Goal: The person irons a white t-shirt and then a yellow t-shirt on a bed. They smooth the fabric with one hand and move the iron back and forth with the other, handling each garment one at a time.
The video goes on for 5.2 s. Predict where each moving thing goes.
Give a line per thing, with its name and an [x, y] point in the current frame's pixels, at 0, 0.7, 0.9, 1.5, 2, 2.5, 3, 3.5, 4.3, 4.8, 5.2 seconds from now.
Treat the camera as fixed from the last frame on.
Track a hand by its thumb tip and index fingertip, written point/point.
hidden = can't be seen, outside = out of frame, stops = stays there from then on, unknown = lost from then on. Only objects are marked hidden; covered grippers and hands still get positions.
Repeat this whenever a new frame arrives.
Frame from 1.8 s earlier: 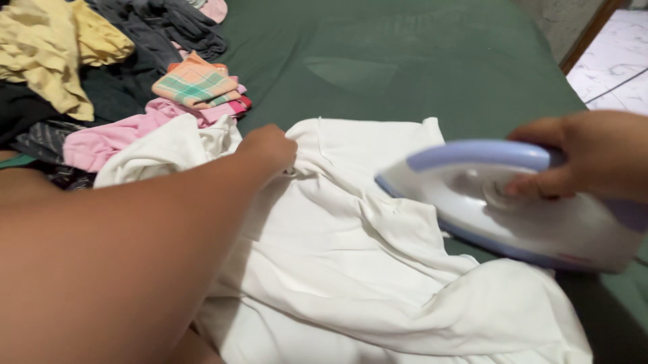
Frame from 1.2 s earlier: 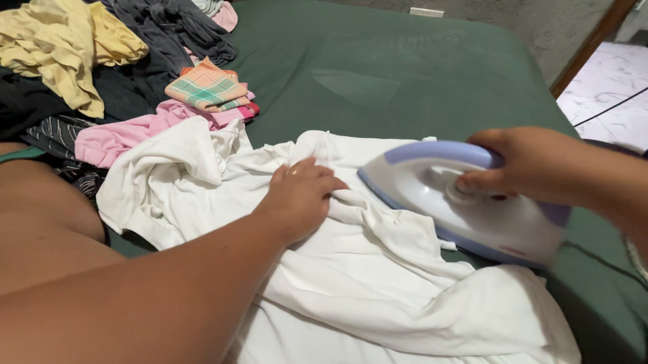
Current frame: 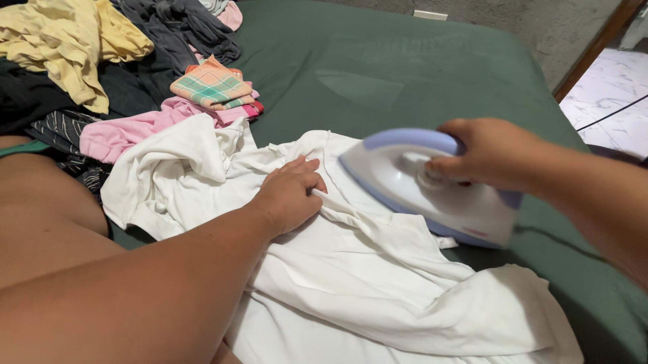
white and lavender iron: [433, 187] [434, 184] [435, 173] [471, 168] [496, 195] [470, 221] [418, 204] [377, 187] [520, 154] [548, 145] [622, 164]
white t-shirt: [334, 250] [334, 251] [334, 250] [336, 247] [307, 235] [271, 226] [165, 130] [223, 95] [223, 95] [223, 95] [280, 101]
yellow t-shirt: [69, 42] [69, 42] [69, 42] [69, 42] [69, 42] [69, 42] [69, 42] [134, 89] [282, 197] [405, 235] [405, 238]
left hand: [315, 199]/[323, 194] [315, 200]/[323, 195] [315, 200]/[323, 195] [309, 187]/[316, 183] [286, 330]/[320, 249] [281, 162]/[289, 173] [219, 30]/[224, 28] [274, 139]/[271, 130] [446, 277]/[464, 243] [305, 212]/[316, 199] [303, 167]/[299, 146]
right hand: [428, 171]/[438, 145] [428, 162]/[442, 139] [432, 153]/[447, 130] [465, 144]/[486, 126] [478, 162]/[498, 150] [481, 170]/[501, 158] [483, 172]/[509, 163] [489, 176]/[521, 166] [516, 143]/[546, 139] [524, 130]/[555, 119] [522, 109]/[545, 83]

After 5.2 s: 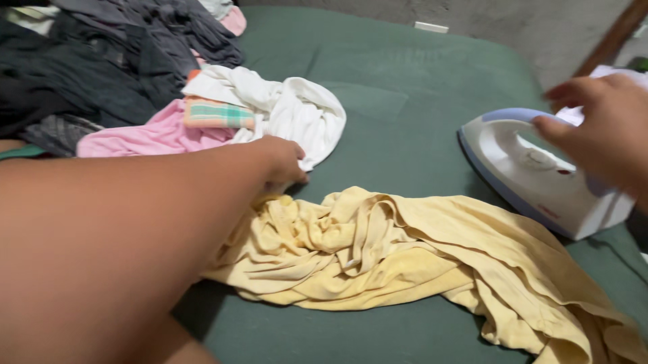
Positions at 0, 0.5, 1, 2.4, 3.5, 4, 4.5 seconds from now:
white t-shirt: [287, 116] [173, 107] [4, 92] stops
yellow t-shirt: [405, 253] [375, 246] [445, 201] [312, 253] [336, 270] [435, 135] [425, 155]
peach and green plaid cloth: [219, 113] [175, 107] [137, 101] stops
right hand: [524, 132]/[546, 107] [425, 263]/[426, 229] [575, 29]/[528, 55] [417, 361]/[404, 341] [373, 236]/[368, 242] [528, 141]/[519, 145] [549, 37]/[550, 28]

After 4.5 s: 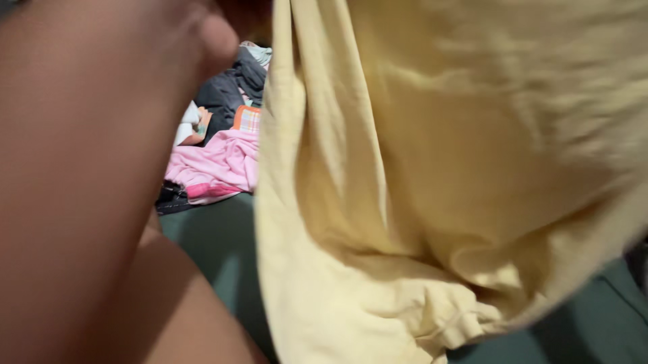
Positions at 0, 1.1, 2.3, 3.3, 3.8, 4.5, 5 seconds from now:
white and lavender iron: [557, 213] [557, 213] [557, 213] [557, 213] [557, 213] [585, 193] [402, 256]
yellow t-shirt: [435, 182] [374, 240] [386, 256] [378, 188] [378, 210] [383, 209] [370, 199]
left hand: outside [325, 220]/[322, 211] [310, 207]/[300, 210] [285, 256]/[301, 231] [250, 278]/[264, 263] [312, 252]/[319, 239] [243, 242]/[243, 229]
right hand: [532, 95]/[536, 88] [452, 264]/[453, 251] [478, 250]/[481, 253] [498, 268]/[474, 243] [533, 281]/[511, 272] [591, 199]/[599, 172] [425, 257]/[417, 216]

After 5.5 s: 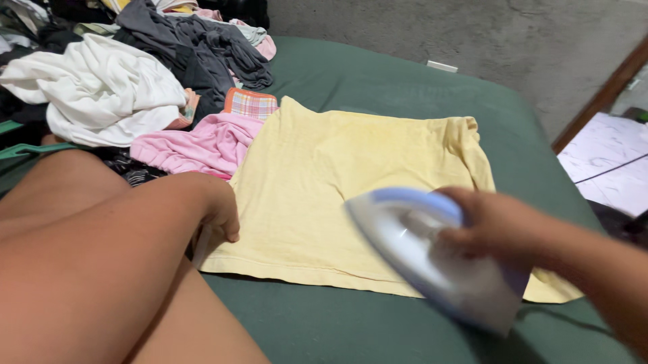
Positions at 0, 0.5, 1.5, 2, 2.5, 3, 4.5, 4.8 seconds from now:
white and lavender iron: [440, 255] [450, 236] [345, 263] [321, 262] [306, 261] [308, 245] [372, 228] [416, 203]
yellow t-shirt: [364, 194] [362, 199] [362, 190] [355, 187] [354, 183] [353, 177] [359, 194] [353, 200]
left hand: [233, 241]/[218, 230] [230, 244]/[229, 234] [207, 232]/[193, 231] [204, 227]/[198, 226] [204, 214]/[201, 220] [196, 213]/[214, 211] [243, 213]/[226, 206] [237, 205]/[229, 208]
right hand: [434, 239]/[428, 206] [450, 221]/[450, 189] [357, 255]/[333, 212] [334, 256]/[308, 215] [315, 253]/[294, 210] [316, 236]/[293, 196] [383, 217]/[373, 181] [417, 194]/[418, 160]

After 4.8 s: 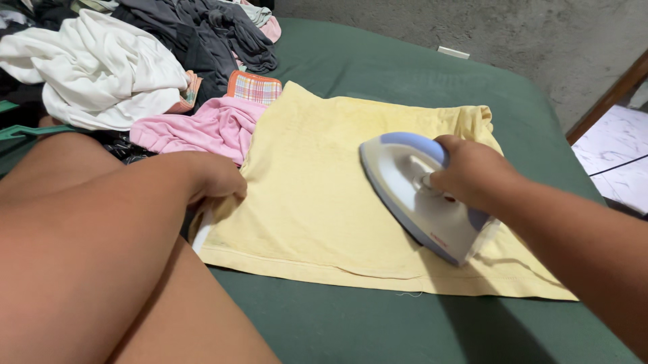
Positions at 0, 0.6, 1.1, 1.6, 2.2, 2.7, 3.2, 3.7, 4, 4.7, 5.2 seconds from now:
white and lavender iron: [427, 195] [477, 233] [448, 282] [540, 252] [548, 248] [478, 268] [492, 268] [556, 242] [483, 266] [511, 268] [531, 252]
yellow t-shirt: [359, 190] [367, 192] [372, 191] [369, 193] [373, 192] [371, 191] [373, 190] [374, 191] [371, 192] [371, 192] [377, 193]
left hand: [240, 193]/[232, 196] [239, 179]/[244, 190] [266, 207]/[263, 211] [259, 203]/[248, 209] [276, 191]/[285, 197] [287, 204]/[283, 208] [280, 205]/[273, 207] [274, 207]/[265, 213] [273, 206]/[264, 210] [272, 208]/[259, 219] [272, 235]/[269, 238]
right hand: [428, 186]/[430, 150] [484, 223]/[488, 186] [459, 266]/[453, 219] [526, 241]/[524, 201] [544, 239]/[552, 198] [485, 254]/[479, 210] [495, 252]/[489, 210] [548, 231]/[559, 198] [487, 250]/[482, 209] [514, 251]/[510, 208] [531, 238]/[533, 196]

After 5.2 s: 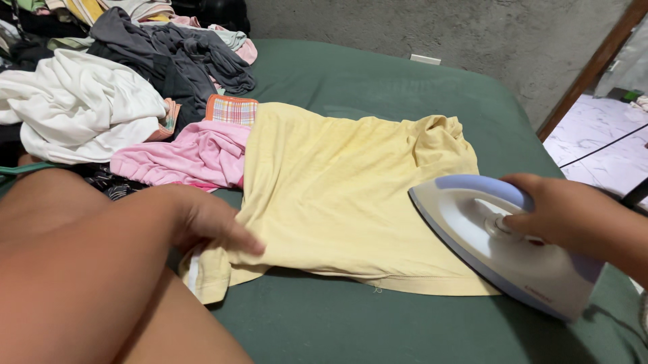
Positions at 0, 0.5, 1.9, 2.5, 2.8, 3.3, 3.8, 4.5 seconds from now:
white and lavender iron: [506, 243] [475, 286] [397, 258] [421, 257] [409, 244] [431, 254] [496, 216] [443, 249]
left hand: [257, 251]/[255, 254] [222, 254]/[209, 256] [239, 206]/[225, 219] [240, 198]/[239, 214] [263, 200]/[257, 219] [251, 202]/[239, 221] [247, 205]/[228, 225] [245, 211]/[230, 223]
right hand: [503, 230]/[503, 190] [478, 271]/[455, 229] [401, 245]/[390, 206] [422, 248]/[402, 207] [410, 232]/[405, 198] [428, 242]/[416, 204] [490, 210]/[493, 174] [442, 239]/[432, 198]

